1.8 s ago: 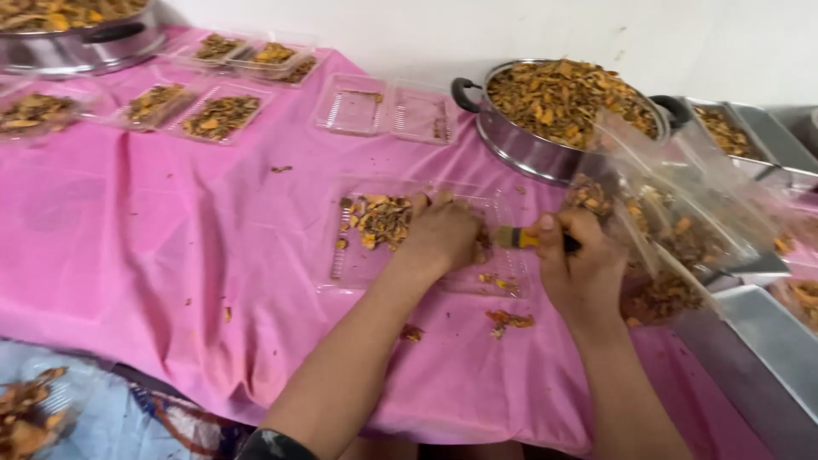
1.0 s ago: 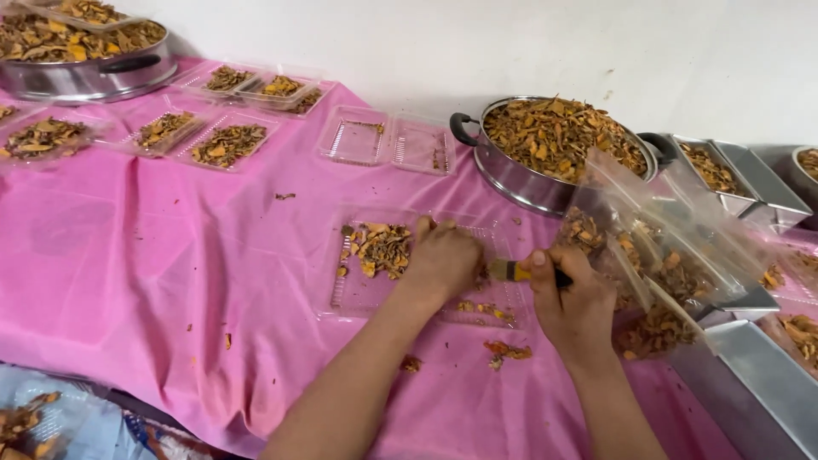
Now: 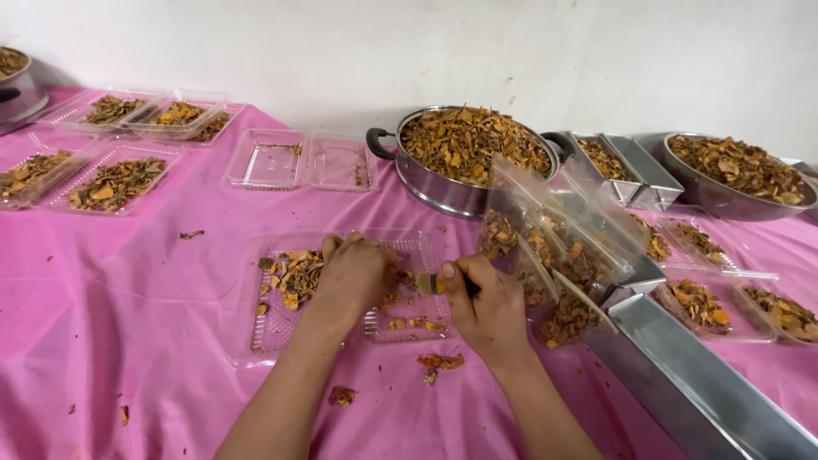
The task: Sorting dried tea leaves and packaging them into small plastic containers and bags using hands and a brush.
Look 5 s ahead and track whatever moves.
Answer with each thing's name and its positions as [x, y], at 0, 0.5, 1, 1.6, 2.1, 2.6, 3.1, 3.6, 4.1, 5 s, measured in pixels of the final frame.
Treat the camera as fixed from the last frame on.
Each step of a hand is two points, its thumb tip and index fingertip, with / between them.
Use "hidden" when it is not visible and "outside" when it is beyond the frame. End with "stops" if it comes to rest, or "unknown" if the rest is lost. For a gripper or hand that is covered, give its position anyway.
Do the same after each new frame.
small brush with yellow and black handle: [441, 284] [441, 283] [441, 284] [443, 282] [444, 278] [456, 254] [440, 264] [439, 266] [442, 259] [438, 267]
left hand: [392, 281]/[389, 284] [388, 278]/[386, 289] [391, 274]/[389, 284] [397, 273]/[392, 281] [369, 263]/[397, 250] [376, 245]/[385, 262] [328, 249]/[328, 249] [392, 294]/[387, 286] [391, 253]/[396, 234] [351, 267]/[354, 258]
right hand: [450, 267]/[451, 282] [447, 274]/[455, 279] [447, 275]/[455, 282] [448, 274]/[455, 282] [454, 274]/[453, 274] [481, 286]/[479, 277] [453, 261]/[446, 270] [452, 263]/[446, 271] [469, 265]/[458, 276] [451, 263]/[442, 268]

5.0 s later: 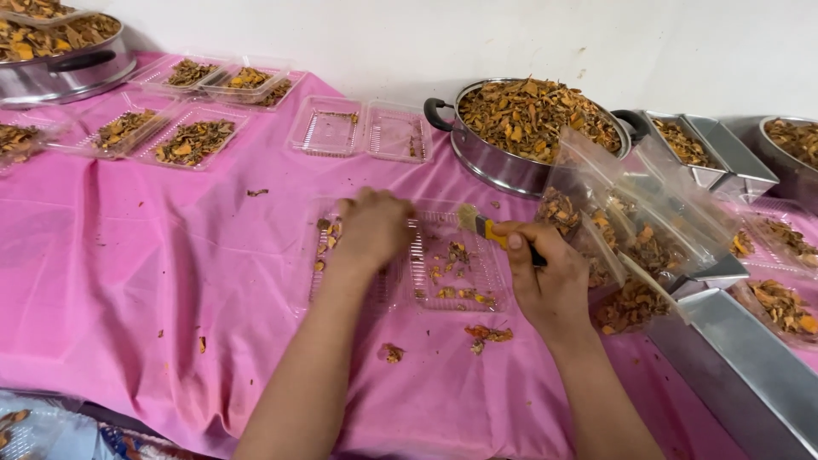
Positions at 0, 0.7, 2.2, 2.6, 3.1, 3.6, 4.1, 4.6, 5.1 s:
left hand: [405, 233]/[407, 224] [442, 288]/[446, 278] [419, 221]/[413, 247] [414, 243]/[404, 245] [450, 221]/[459, 203] [353, 217]/[353, 215] [440, 269]/[434, 255] [467, 253]/[463, 253] [459, 270]/[455, 257]

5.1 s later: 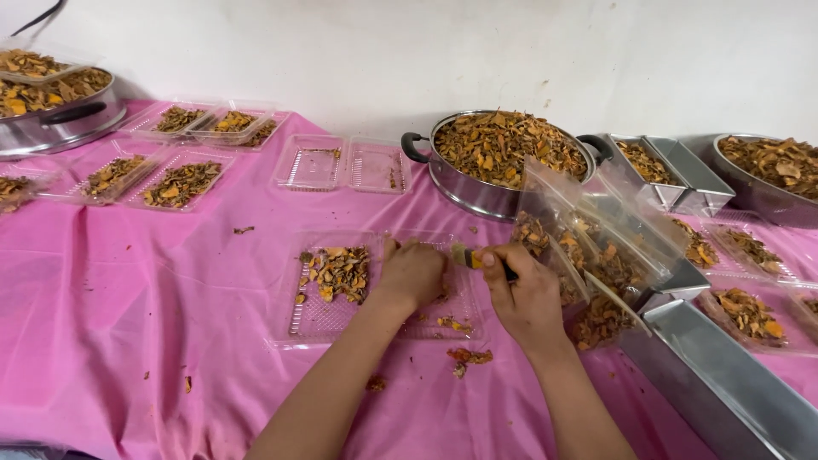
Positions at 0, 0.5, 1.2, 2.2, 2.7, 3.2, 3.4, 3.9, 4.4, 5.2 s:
small brush with yellow and black handle: [479, 259] [479, 262] [469, 268] [469, 272] [481, 255] [462, 261] [469, 262] [475, 260] [473, 262] [469, 267]
left hand: [441, 291]/[437, 278] [419, 285]/[421, 283] [462, 328]/[456, 312] [437, 293]/[435, 289] [426, 251]/[434, 242] [420, 244]/[427, 239] [370, 227]/[375, 222] [376, 256]/[379, 254] [424, 289]/[419, 286] [423, 287]/[426, 284]
right hand: [486, 254]/[480, 258] [485, 254]/[478, 259] [477, 260]/[474, 266] [477, 260]/[475, 268] [512, 250]/[492, 255] [492, 263]/[480, 270] [483, 258]/[472, 262] [485, 257]/[473, 258] [482, 257]/[473, 260] [477, 261]/[468, 266]

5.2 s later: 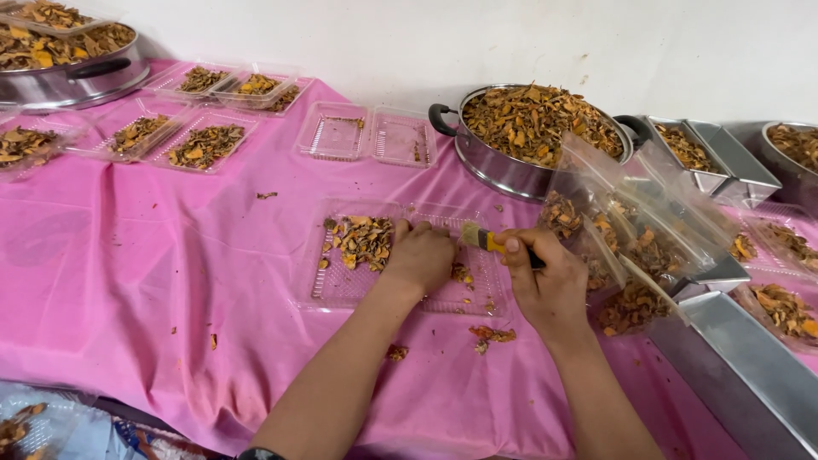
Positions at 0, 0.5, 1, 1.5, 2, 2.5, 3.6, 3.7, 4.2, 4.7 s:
left hand: [444, 263]/[447, 261] [442, 233]/[442, 229] [446, 221]/[444, 220] [440, 218]/[442, 216] [416, 249]/[419, 239] [435, 258]/[435, 259] [443, 221]/[449, 217] [442, 218]/[448, 213] [380, 214]/[381, 210] [462, 272]/[460, 267]
right hand: [508, 237]/[498, 241] [545, 233]/[524, 242] [529, 239]/[513, 246] [518, 237]/[504, 244] [519, 231]/[503, 235] [515, 232]/[500, 235] [522, 232]/[505, 239] [524, 232]/[506, 241] [518, 232]/[502, 236] [515, 235]/[500, 238]

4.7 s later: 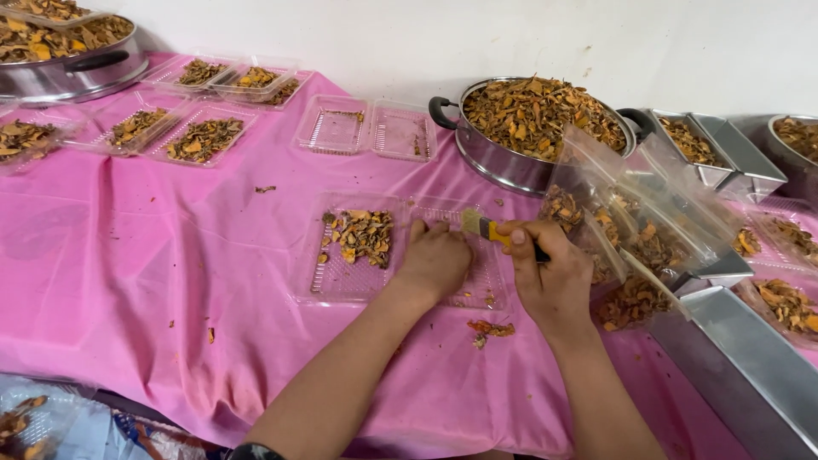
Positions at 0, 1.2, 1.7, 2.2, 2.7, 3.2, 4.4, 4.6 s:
small brush with yellow and black handle: [502, 234] [483, 238] [478, 241] [488, 226] [497, 228] [500, 228] [497, 234] [495, 234]
left hand: [462, 266]/[459, 261] [368, 201]/[374, 193] [437, 266]/[440, 260] [434, 228]/[442, 212] [390, 226]/[390, 219] [449, 272]/[445, 261] [438, 253]/[436, 250] [442, 236]/[444, 236]
right hand: [515, 228]/[500, 231] [492, 236]/[484, 238] [486, 240]/[479, 242] [506, 229]/[493, 234] [517, 221]/[498, 227] [519, 221]/[501, 226] [509, 224]/[496, 228] [508, 224]/[494, 228]

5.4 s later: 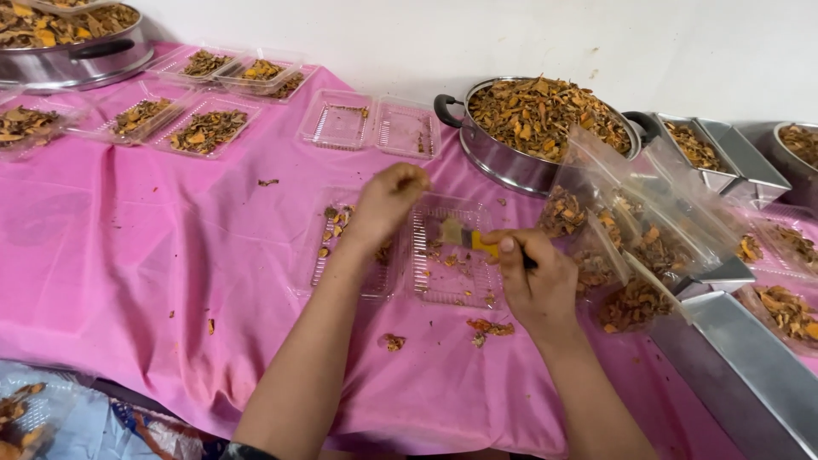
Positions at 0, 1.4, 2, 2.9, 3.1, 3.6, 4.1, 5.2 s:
small brush with yellow and black handle: [486, 243] [491, 243] [499, 237] stops
left hand: [427, 190]/[429, 187] [445, 266]/[438, 255] [449, 238]/[452, 238] [376, 191]/[383, 182] [397, 225]/[398, 224] [438, 256]/[435, 256] [437, 236]/[441, 233] [451, 252]/[437, 242]
right hand: [504, 235]/[489, 237] [500, 230]/[492, 240] [520, 225]/[507, 234] [523, 221]/[504, 230] [520, 223]/[504, 228] [519, 224]/[503, 228] [528, 225]/[507, 230] [516, 227]/[500, 230]

